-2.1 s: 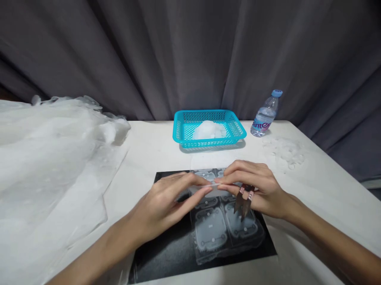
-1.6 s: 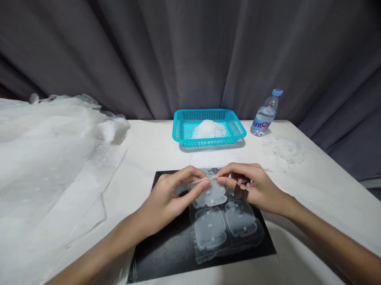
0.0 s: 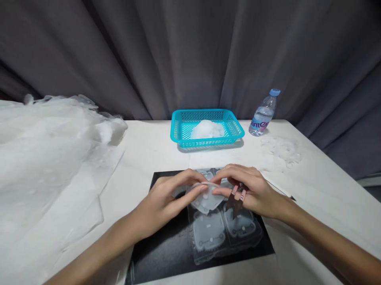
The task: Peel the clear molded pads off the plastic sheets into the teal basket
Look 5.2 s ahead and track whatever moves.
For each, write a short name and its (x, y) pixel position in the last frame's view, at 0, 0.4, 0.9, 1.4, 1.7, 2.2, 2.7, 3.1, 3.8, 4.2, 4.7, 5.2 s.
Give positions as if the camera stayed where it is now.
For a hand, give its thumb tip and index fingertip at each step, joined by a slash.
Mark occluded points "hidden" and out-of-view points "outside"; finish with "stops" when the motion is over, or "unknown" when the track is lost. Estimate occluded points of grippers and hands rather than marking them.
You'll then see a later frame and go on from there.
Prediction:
pink-handled thread snips: (236, 199) (238, 194) (235, 195) (232, 198) (235, 200) (231, 199) (235, 200) (237, 199) (234, 199) (237, 197) (223, 197) (233, 187)
clear molded pad: (207, 197) (206, 185) (203, 187) (202, 186) (204, 189) (198, 195) (208, 201) (210, 201) (201, 194) (210, 193) (199, 192) (204, 186)
left hand: (201, 189)/(206, 183) (199, 190)/(201, 186) (198, 191)/(202, 187) (201, 190)/(201, 187) (201, 193)/(208, 194) (203, 194)/(203, 192) (205, 197)/(207, 199) (202, 200)/(205, 203) (200, 196)/(199, 197) (201, 194)/(202, 199) (199, 189)/(201, 188) (197, 188)/(193, 193)
right hand: (216, 195)/(213, 184) (220, 188)/(218, 187) (219, 189)/(217, 187) (216, 192)/(216, 192) (217, 193)/(215, 193) (217, 193)/(217, 197) (222, 191)/(216, 196) (222, 193)/(218, 196) (217, 192)/(214, 192) (218, 191)/(216, 190) (212, 193)/(213, 196) (223, 182)/(221, 186)

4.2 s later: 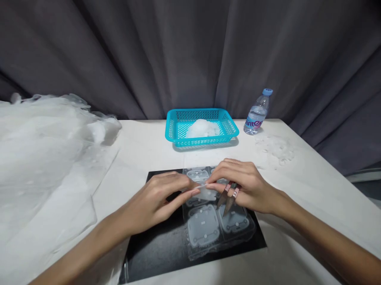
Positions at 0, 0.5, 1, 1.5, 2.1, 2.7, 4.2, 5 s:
pink-handled thread snips: (229, 195) (216, 195) (226, 185) (222, 176) (237, 152) (239, 150) (243, 157) (243, 157)
white craft knife: (264, 182) (264, 182) hidden hidden hidden hidden (265, 169) (255, 197)
clear plastic sheet of molded pads: (216, 210) (216, 210) (216, 210) (216, 210) (214, 206) (216, 214) (208, 217) (209, 220)
clear molded pad: (204, 192) (192, 191) (198, 184) (196, 128) hidden hidden hidden hidden
clear molded pad: (198, 175) (198, 175) (198, 175) (198, 175) (197, 175) (195, 181) (185, 180) (185, 180)
left hand: (194, 192)/(195, 198) (192, 188)/(195, 187) (190, 186)/(187, 192) (182, 116)/(180, 116) (199, 205)/(196, 172) (196, 263)/(214, 190) (220, 214)/(221, 183) (221, 205)/(218, 182)
right hand: (211, 189)/(209, 188) (205, 192)/(206, 194) (216, 181)/(214, 184) (223, 177)/(217, 176) (237, 154)/(237, 155) (241, 153)/(239, 154) (255, 171)/(260, 170) (231, 197)/(229, 196)

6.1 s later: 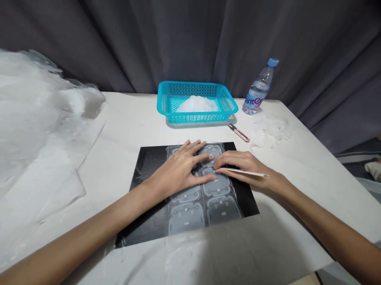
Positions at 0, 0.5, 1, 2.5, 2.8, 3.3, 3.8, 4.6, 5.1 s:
white craft knife: (242, 172) (253, 167) (239, 176) (231, 192) (234, 194) (239, 164) (239, 178) (243, 163) (226, 157)
clear molded pad: (213, 154) (213, 154) (213, 154) (203, 154) (206, 156) (204, 157) (200, 161) (206, 173) (207, 178)
left hand: (216, 180)/(211, 157) (216, 179)/(212, 158) (213, 173)/(211, 156) (204, 167)/(204, 161) (203, 167)/(203, 163) (204, 162)/(189, 166) (212, 159)/(195, 151) (221, 174)/(211, 166) (212, 164)/(209, 176)
right hand: (222, 172)/(216, 174) (229, 169)/(225, 169) (218, 172)/(212, 166) (215, 172)/(210, 167) (219, 173)/(212, 169) (218, 159)/(213, 146) (216, 163)/(214, 149) (225, 164)/(215, 158) (207, 160)/(211, 163)

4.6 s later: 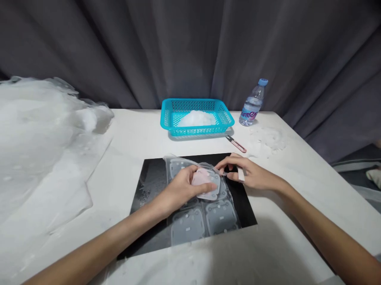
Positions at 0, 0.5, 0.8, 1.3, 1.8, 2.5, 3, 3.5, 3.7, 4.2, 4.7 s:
white craft knife: (240, 173) (224, 168) (214, 171) (232, 141) (237, 164) (252, 138) (235, 146) (224, 159) (223, 158) (228, 159) (224, 155)
clear molded pad: (206, 184) (208, 189) (206, 183) (202, 173) (201, 172) (202, 174) (201, 170) (201, 169) (201, 168) (200, 167) (202, 162)
left hand: (219, 185)/(210, 177) (211, 175)/(208, 187) (211, 191)/(216, 199) (198, 165)/(198, 174) (197, 164)/(198, 171) (199, 164)/(199, 169) (180, 149)/(198, 160) (199, 170)/(199, 162) (198, 176)/(196, 163) (195, 175)/(192, 168) (193, 184)/(194, 164)
right hand: (223, 175)/(214, 170) (207, 171)/(210, 174) (212, 167)/(211, 168) (219, 146)/(216, 144) (214, 169)/(214, 167) (255, 140)/(259, 142) (232, 147)/(234, 152) (209, 160)/(213, 164) (208, 160)/(213, 160) (210, 161)/(216, 161) (209, 154)/(214, 155)

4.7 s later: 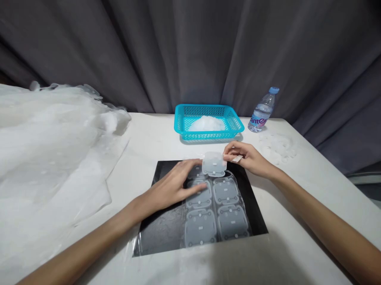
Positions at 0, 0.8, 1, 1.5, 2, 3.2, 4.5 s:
white craft knife: (237, 158) (229, 125) (217, 120) (215, 126) (228, 136) (223, 178) (224, 190)
clear molded pad: (214, 165) (207, 128) (202, 124) (196, 135) (201, 122) hidden hidden
left hand: (206, 186)/(206, 166) (196, 200)/(203, 171) (195, 200)/(202, 171) (192, 181)/(193, 158) (195, 199)/(193, 163) (200, 202)/(200, 171) (200, 192)/(200, 167)
right hand: (223, 157)/(227, 158) (214, 125)/(219, 125) (206, 116)/(211, 117) (201, 126)/(202, 125) (217, 119)/(212, 134) (206, 183)/(203, 185) (204, 184)/(197, 181)

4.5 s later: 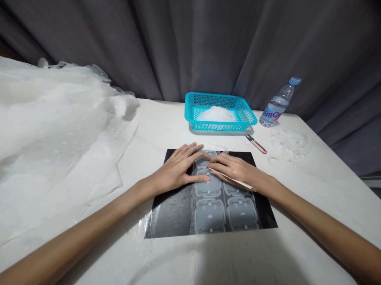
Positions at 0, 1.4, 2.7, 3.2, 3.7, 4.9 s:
white craft knife: (233, 180) (211, 153) (221, 142) (222, 146) (217, 143) (217, 153)
clear molded pad: (205, 160) (210, 166) (211, 164) (213, 161) (211, 157) (217, 177)
left hand: (209, 181)/(208, 157) (208, 161)/(205, 171) (215, 158)/(212, 161) (212, 160)/(213, 162) (210, 155)/(209, 160) (218, 176)/(220, 175)
right hand: (213, 173)/(206, 170) (203, 156)/(203, 158) (209, 149)/(215, 154) (211, 152)/(218, 154) (215, 142)/(214, 143) (219, 154)/(216, 155)

